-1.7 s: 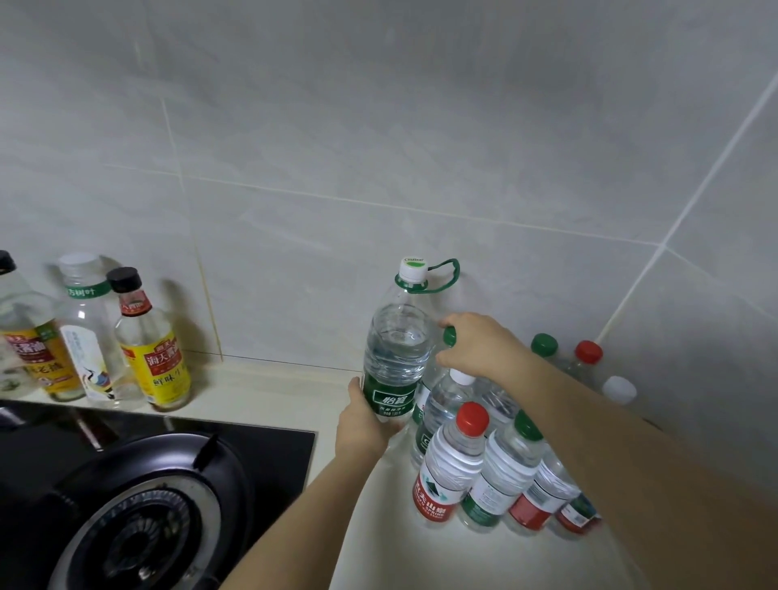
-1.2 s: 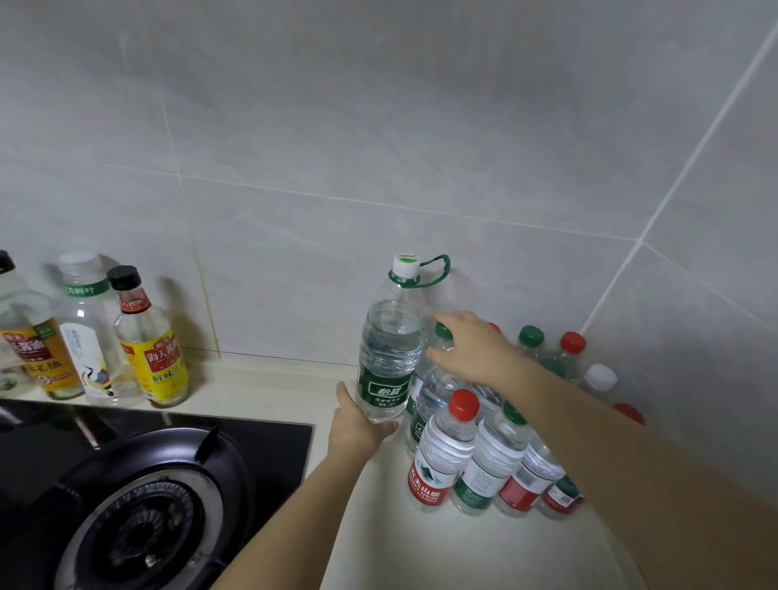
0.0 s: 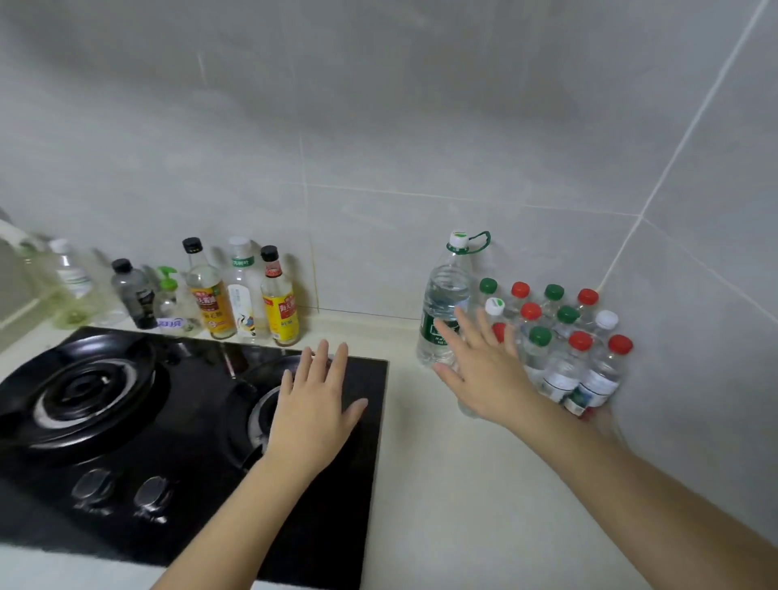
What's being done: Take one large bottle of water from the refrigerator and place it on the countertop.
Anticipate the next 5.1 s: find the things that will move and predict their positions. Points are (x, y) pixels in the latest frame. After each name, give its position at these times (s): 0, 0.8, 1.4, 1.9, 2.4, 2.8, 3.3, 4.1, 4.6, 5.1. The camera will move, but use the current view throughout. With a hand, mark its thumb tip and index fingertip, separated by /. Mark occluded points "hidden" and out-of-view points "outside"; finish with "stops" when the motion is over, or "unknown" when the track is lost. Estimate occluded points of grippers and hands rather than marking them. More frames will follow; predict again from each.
left hand: (365, 394)/(342, 339) outside unknown
right hand: (434, 357)/(437, 313) outside unknown

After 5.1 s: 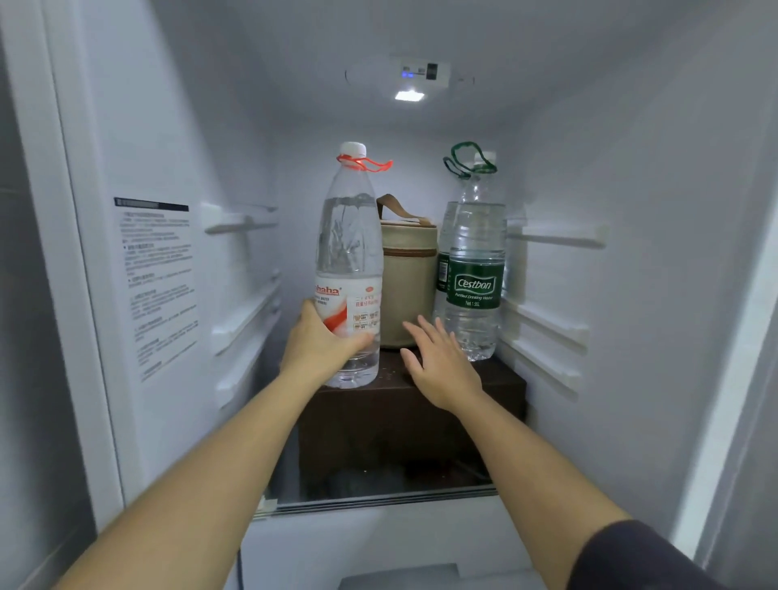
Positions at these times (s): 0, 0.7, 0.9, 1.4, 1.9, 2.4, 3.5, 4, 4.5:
large water bottle with red and white label and red handle: (349, 274) (351, 277) (351, 278) (390, 271) (456, 312) (470, 395) (407, 533) (451, 576) outside
left hand: (375, 336)/(330, 304) (375, 335)/(329, 302) (374, 343)/(332, 306) (390, 351)/(353, 308) (400, 368)/(363, 308) (429, 509)/(378, 413) outside/(411, 564) outside outside
right hand: (404, 347)/(406, 319) (349, 184)/(375, 186) (318, 175)/(340, 185) (402, 178)/(406, 178) (509, 254)/(504, 249) (516, 293)/(515, 297) (382, 433)/(401, 446) (464, 501)/(461, 490) outside

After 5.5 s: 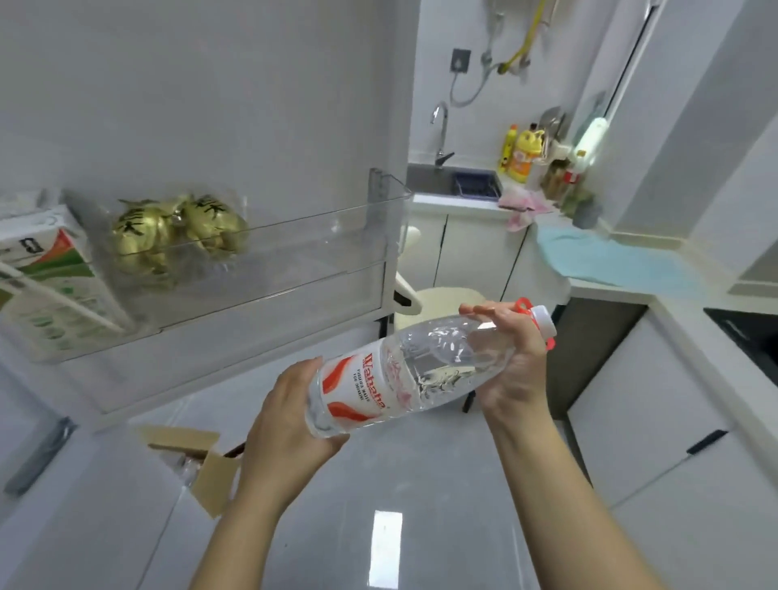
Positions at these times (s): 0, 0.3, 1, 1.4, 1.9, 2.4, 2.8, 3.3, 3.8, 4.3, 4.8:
large water bottle with red and white label and red handle: (419, 371) (559, 371) outside outside outside outside outside outside outside outside outside
left hand: (355, 424)/(333, 364) (439, 419)/(419, 348) (742, 479)/(725, 394) outside outside outside outside outside outside outside outside
right hand: (484, 312)/(480, 310) (597, 329)/(606, 327) outside outside outside outside outside outside outside outside outside

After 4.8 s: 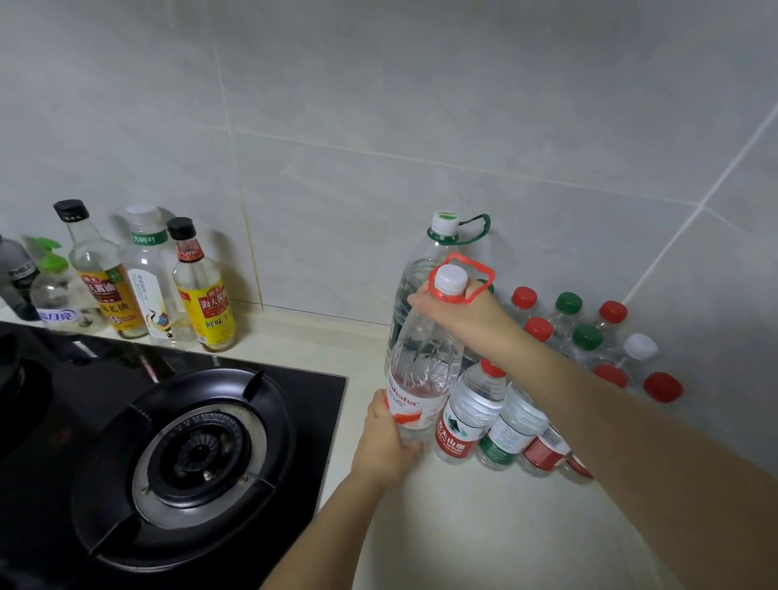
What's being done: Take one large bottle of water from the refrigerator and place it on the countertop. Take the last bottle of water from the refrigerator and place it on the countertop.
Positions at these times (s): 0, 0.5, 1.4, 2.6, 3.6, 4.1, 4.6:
left hand: (429, 439)/(403, 395) (400, 342)/(435, 350) (379, 345)/(380, 343) unknown
right hand: (410, 302)/(418, 299) (423, 334)/(429, 287) (430, 344)/(445, 306) unknown

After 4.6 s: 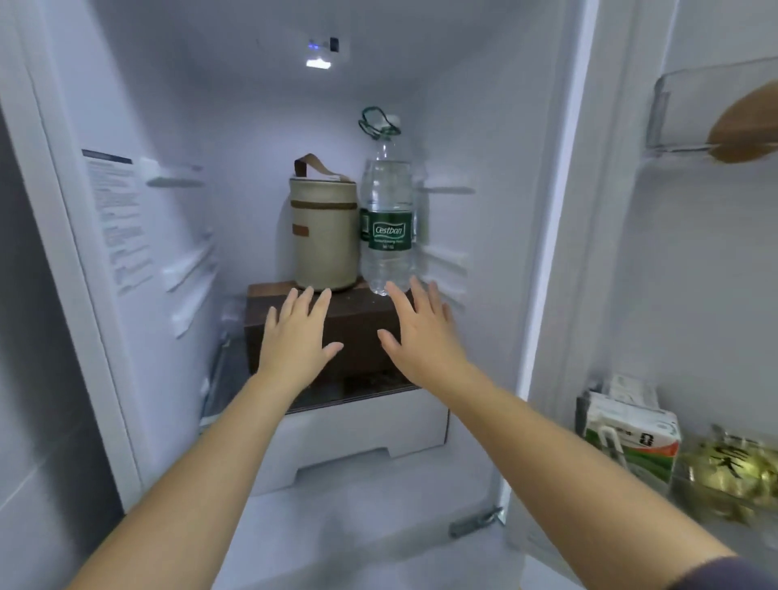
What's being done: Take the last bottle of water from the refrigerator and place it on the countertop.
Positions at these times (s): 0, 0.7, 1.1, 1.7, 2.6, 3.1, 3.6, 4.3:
large water bottle with green label and green handle: (389, 213) (389, 213) (391, 216) (399, 215) (389, 345) (379, 416) (388, 418) (440, 440)
left hand: (341, 338)/(323, 284) (341, 297)/(330, 276) (342, 298)/(331, 278) (342, 298)/(332, 279) (400, 398)/(373, 335) (394, 467)/(368, 408) (399, 506)/(370, 444) (404, 520)/(384, 442)
right hand: (384, 326)/(393, 278) (377, 217)/(399, 182) (368, 161)/(409, 146) (394, 133)/(396, 133) (367, 253)/(372, 246) (357, 346)/(371, 346) (370, 341)/(370, 338) (464, 381)/(458, 378)

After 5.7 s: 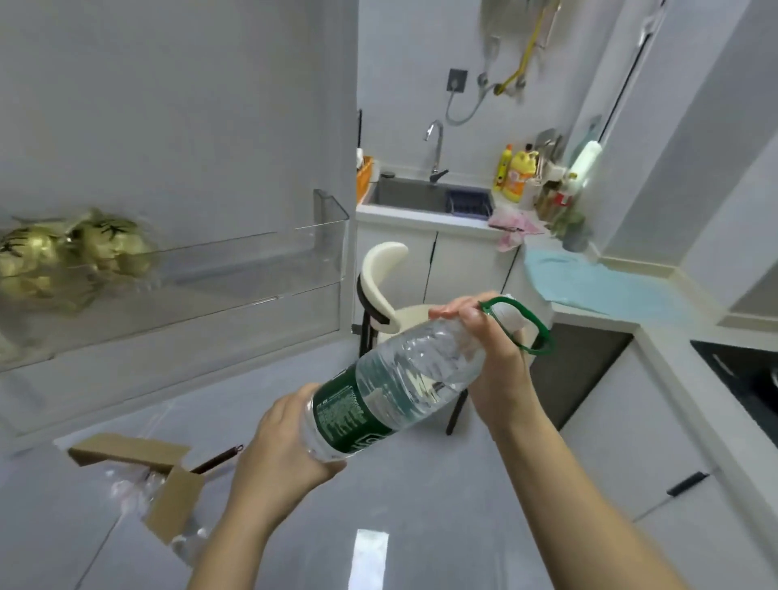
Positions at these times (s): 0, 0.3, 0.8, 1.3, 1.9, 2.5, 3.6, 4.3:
large water bottle with green label and green handle: (404, 380) (495, 381) outside outside outside outside hidden hidden
left hand: (348, 460)/(326, 383) (421, 440)/(417, 363) (656, 535)/(665, 435) outside outside outside unknown
right hand: (459, 308)/(451, 314) (565, 325)/(555, 330) outside outside outside unknown

